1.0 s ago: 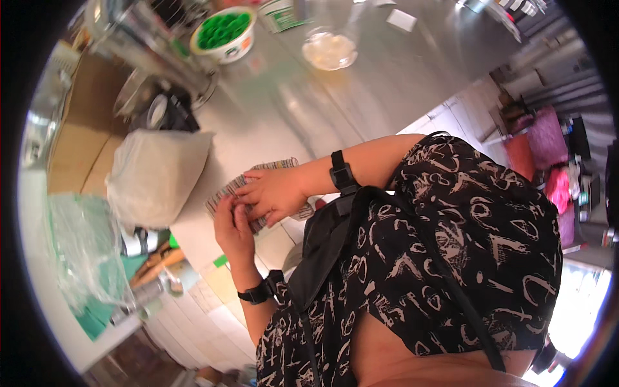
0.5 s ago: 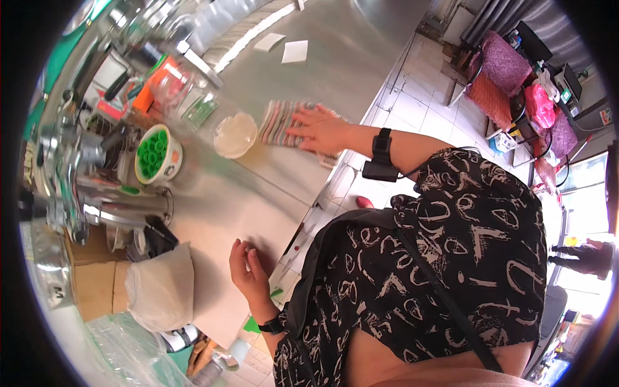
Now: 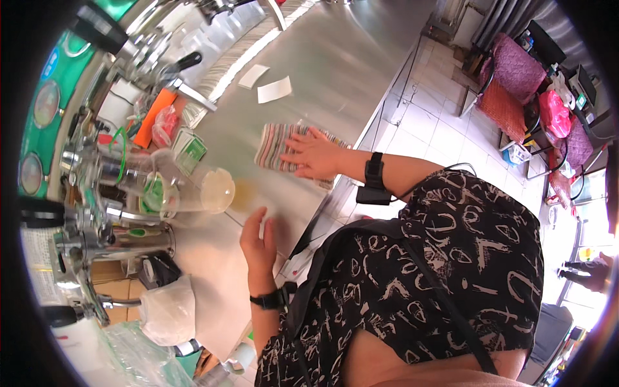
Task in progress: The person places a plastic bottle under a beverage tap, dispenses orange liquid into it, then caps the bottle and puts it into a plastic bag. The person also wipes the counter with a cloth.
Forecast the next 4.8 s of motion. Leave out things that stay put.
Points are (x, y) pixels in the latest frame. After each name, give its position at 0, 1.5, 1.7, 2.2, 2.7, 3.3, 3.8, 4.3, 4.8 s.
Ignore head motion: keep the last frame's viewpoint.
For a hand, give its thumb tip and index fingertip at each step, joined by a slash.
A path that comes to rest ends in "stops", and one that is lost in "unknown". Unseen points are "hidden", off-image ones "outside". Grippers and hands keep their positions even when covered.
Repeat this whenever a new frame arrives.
striped cloth: (295, 151) (355, 71) (355, 72) (306, 132) (326, 166) stops
white paper slip: (274, 90) (259, 69) (281, 59) stops
left hand: (269, 219)/(263, 209) (252, 89)/(242, 90) (310, 159)/(299, 144) (218, 179)/(167, 189) (223, 175)/(169, 182) (192, 233)/(154, 232) (217, 234)/(190, 226) (233, 264)/(218, 259) (238, 265)/(226, 261)
right hand: (298, 173)/(283, 157) (351, 82)/(347, 67) (348, 86)/(343, 69) (296, 156)/(284, 134) (160, 110)/(146, 76) (87, 47)/(85, 76) (85, 41)/(86, 77) (74, 91)/(74, 83) (76, 88)/(82, 88)

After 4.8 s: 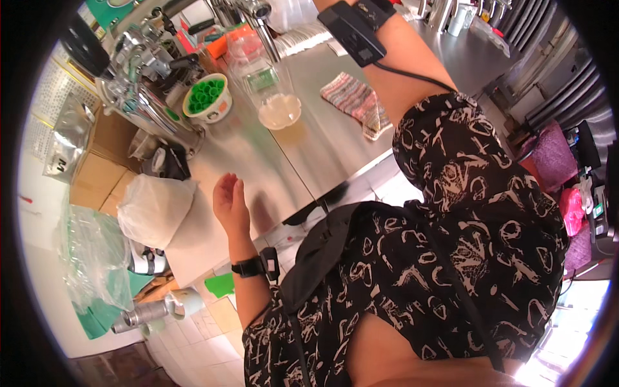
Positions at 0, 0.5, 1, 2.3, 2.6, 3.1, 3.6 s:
striped cloth: (356, 104) (356, 104) (346, 104) (351, 117) stops
left hand: (238, 183)/(231, 175) (248, 168)/(233, 161) (256, 126)/(234, 110) (247, 150)/(233, 137) (278, 132)/(234, 111) (286, 98)/(258, 77) outside
right hand: outside (315, 61)/(315, 49) (326, 122)/(330, 106) outside outside outside outside

